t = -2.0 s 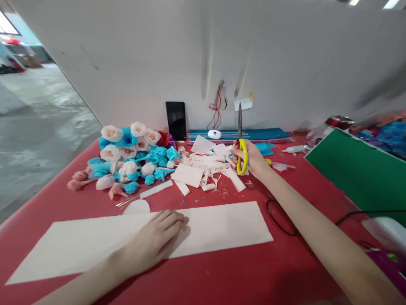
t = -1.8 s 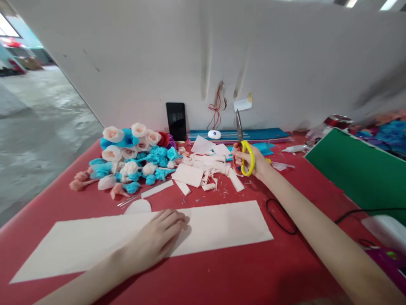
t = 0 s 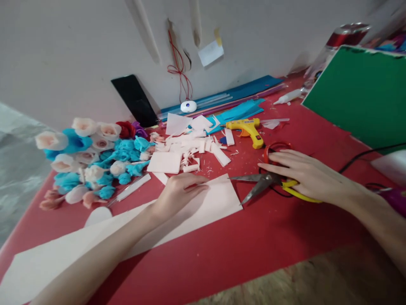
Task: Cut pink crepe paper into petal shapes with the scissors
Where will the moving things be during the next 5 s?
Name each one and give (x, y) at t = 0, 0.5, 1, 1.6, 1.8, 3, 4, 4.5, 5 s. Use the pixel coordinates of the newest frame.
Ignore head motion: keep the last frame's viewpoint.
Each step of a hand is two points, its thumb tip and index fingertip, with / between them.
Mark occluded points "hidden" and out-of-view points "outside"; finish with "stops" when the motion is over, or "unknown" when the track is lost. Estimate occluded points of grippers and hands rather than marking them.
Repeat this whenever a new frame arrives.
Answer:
scissors with red and yellow handles: (271, 179) (273, 177) (272, 178) (266, 189) (264, 190) (256, 202) (264, 202) (261, 200) (255, 204)
long pale pink crepe paper strip: (133, 230) (137, 231) (137, 231) (140, 230) (139, 230) (147, 225) (146, 226) stops
left hand: (206, 186)/(208, 184) (207, 190)/(212, 192) (207, 186)/(208, 188) (209, 202)/(228, 195) (212, 201)/(228, 192) stops
right hand: (284, 176)/(261, 167) (287, 173)/(261, 163) (287, 175)/(261, 162) (277, 187)/(253, 177) (273, 189)/(251, 179) (268, 192)/(248, 193) (274, 195)/(255, 191) (273, 195)/(250, 186) (263, 199)/(246, 191)

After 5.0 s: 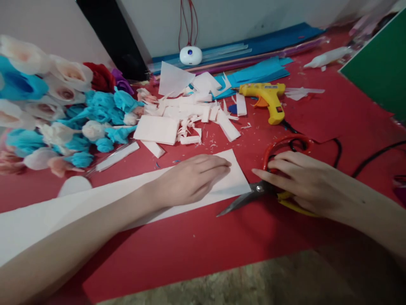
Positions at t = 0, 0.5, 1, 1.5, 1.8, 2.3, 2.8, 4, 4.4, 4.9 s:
scissors with red and yellow handles: (265, 188) (273, 193) (264, 192) (256, 192) (256, 192) (260, 196) (248, 196) (245, 201) (251, 199) (271, 189)
long pale pink crepe paper strip: (127, 206) (127, 206) (128, 204) (129, 203) (129, 202) (127, 203) (123, 205) (118, 206) (111, 212) (129, 208)
left hand: (215, 180)/(232, 173) (215, 180)/(232, 173) (216, 179)/(232, 172) (215, 179)/(232, 172) (216, 178)/(231, 172) (216, 179)/(231, 172) (216, 178)/(231, 171) (214, 179)/(231, 172) (211, 189)/(230, 183) (190, 190)/(210, 186)
right hand: (275, 183)/(255, 173) (288, 189)/(264, 178) (277, 187)/(256, 174) (271, 185)/(247, 177) (270, 184)/(252, 180) (269, 192)/(255, 182) (256, 196)/(245, 181) (254, 195)/(238, 189) (261, 191)/(250, 191) (288, 183)/(265, 178)

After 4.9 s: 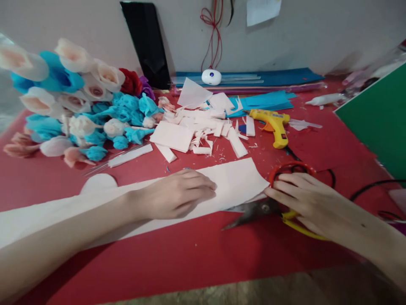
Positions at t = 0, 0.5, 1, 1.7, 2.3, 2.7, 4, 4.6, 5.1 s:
scissors with red and yellow handles: (271, 208) (264, 207) (252, 205) (255, 210) (243, 209) (243, 215) (276, 204) (256, 203) (256, 204)
long pale pink crepe paper strip: (140, 208) (138, 209) (138, 209) (137, 209) (135, 209) (135, 209) (159, 201) stops
right hand: (288, 204)/(267, 196) (279, 204)/(260, 194) (264, 203)/(250, 193) (271, 206)/(254, 199) (257, 205)/(246, 200) (257, 205)/(248, 206) (293, 202)/(274, 190) (266, 203)/(254, 192) (280, 198)/(258, 198)

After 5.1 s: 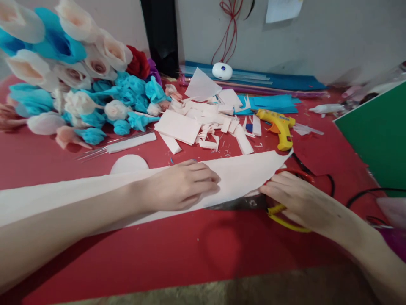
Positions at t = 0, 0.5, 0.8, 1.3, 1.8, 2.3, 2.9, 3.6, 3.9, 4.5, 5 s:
scissors with red and yellow handles: (259, 202) (257, 204) (246, 203) (245, 206) (233, 206) (231, 208) (239, 208) (274, 204) (275, 206) (265, 205) (269, 202)
long pale pink crepe paper strip: (159, 193) (156, 194) (154, 194) (154, 194) (153, 195) (153, 194) (155, 195) (194, 189) stops
right hand: (283, 198)/(261, 196) (269, 203)/(257, 188) (257, 201)/(245, 189) (263, 200)/(248, 193) (247, 198)/(235, 189) (245, 197)/(235, 196) (249, 198)/(242, 191) (287, 194)/(273, 187) (292, 201)/(272, 186) (281, 204)/(263, 188) (289, 201)/(265, 187)

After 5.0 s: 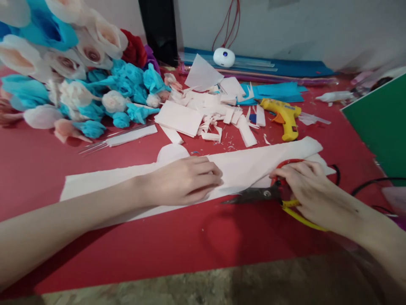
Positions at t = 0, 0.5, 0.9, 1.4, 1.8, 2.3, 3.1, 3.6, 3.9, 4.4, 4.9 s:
scissors with red and yellow handles: (273, 193) (282, 188) (284, 186) (275, 191) (265, 192) (264, 196) (268, 197) (252, 196) (253, 195) (256, 202) (243, 198)
left hand: (213, 189)/(223, 184) (215, 197)/(226, 182) (214, 196)/(224, 183) (213, 195)/(225, 182) (214, 195)/(224, 182) (215, 194)/(224, 184) (215, 186)/(226, 183) stops
right hand: (294, 192)/(269, 178) (301, 188)/(280, 175) (297, 185)/(281, 174) (303, 189)/(272, 177) (295, 189)/(262, 177) (290, 189)/(263, 184) (297, 193)/(268, 176) (276, 190)/(252, 175) (274, 186)/(252, 180) (277, 194)/(255, 181) (264, 190)/(243, 180)

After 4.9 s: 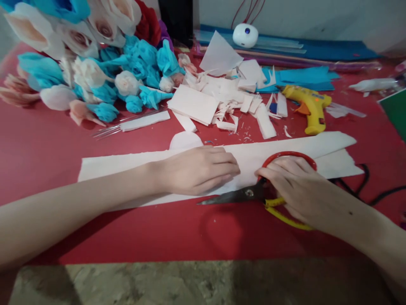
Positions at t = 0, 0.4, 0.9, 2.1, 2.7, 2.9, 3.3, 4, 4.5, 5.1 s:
scissors with red and yellow handles: (257, 192) (260, 197) (265, 196) (273, 195) (270, 196) (271, 198) (269, 199) (258, 197) (255, 201) (247, 200)
long pale pink crepe paper strip: (213, 171) (212, 172) (220, 172) (242, 170) stops
left hand: (231, 177)/(241, 176) (230, 177)/(240, 175) (219, 170)/(240, 180) (227, 179)/(235, 182) (227, 175)/(234, 180) stops
right hand: (283, 186)/(258, 174) (280, 187)/(265, 185) (280, 186)/(254, 178) (298, 189)/(270, 170) (296, 185)/(271, 183) (299, 189)/(271, 182) (296, 192)/(270, 177) (278, 185)/(260, 182) (278, 194)/(256, 179) (265, 190)/(251, 186)

